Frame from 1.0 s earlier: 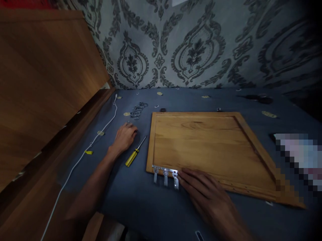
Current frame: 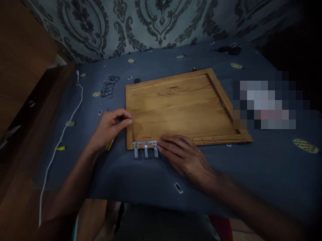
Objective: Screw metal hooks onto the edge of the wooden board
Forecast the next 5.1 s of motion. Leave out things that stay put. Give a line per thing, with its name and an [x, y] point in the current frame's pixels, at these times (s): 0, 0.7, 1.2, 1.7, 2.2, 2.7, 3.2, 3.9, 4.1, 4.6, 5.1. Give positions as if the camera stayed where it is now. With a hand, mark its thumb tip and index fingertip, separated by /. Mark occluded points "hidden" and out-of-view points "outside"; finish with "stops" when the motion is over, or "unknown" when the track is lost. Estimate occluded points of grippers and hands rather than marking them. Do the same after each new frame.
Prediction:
yellow and black screwdriver: [110, 143] [110, 143] [110, 143] [110, 143] [110, 143] [110, 143] [110, 143] [99, 140] [70, 138] [146, 139] [139, 139]
small metal screw: [133, 121] [156, 142] [157, 142] [155, 140] stops
left hand: [131, 120]/[131, 121] [156, 140]/[155, 144] [158, 142]/[153, 143] [153, 138]/[155, 140] [155, 139]/[154, 144] [156, 141]/[155, 145] [123, 127]/[123, 127] [96, 143]/[94, 144] [71, 130]/[64, 129] [144, 103]/[136, 105] [136, 117]/[135, 117]

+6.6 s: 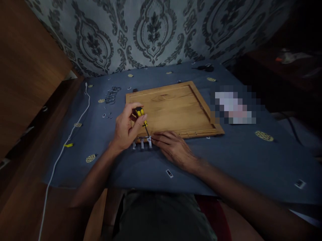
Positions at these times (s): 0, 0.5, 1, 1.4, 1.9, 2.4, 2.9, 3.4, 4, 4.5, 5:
left hand: [146, 115]/[143, 109] [144, 117]/[144, 107] [149, 119]/[146, 107] stops

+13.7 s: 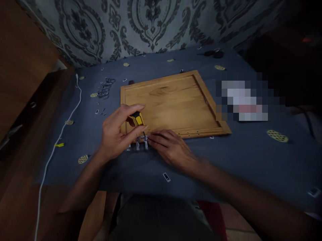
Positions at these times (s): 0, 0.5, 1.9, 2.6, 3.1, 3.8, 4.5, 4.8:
small metal screw: [145, 138] hidden [143, 143] [143, 143] [142, 144] [143, 139] stops
left hand: [145, 125]/[145, 108] [148, 129]/[147, 108] [143, 124]/[142, 109] [146, 124]/[135, 120] [145, 128]/[142, 121] [143, 128]/[141, 123] [148, 125]/[149, 113] [150, 126]/[146, 119]

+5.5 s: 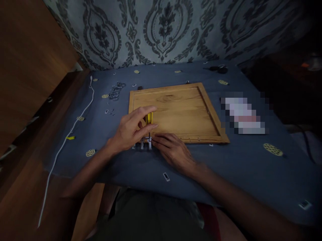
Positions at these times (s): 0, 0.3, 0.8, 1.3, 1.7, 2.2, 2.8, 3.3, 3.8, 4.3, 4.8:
left hand: [156, 124]/[159, 111] [153, 122]/[157, 108] [152, 122]/[156, 112] [154, 126]/[155, 115] [153, 127]/[154, 116] [153, 126]/[156, 116] [154, 126]/[157, 117] [154, 127]/[155, 116] [152, 125]/[159, 114] [154, 127]/[158, 114] [154, 126]/[158, 117]

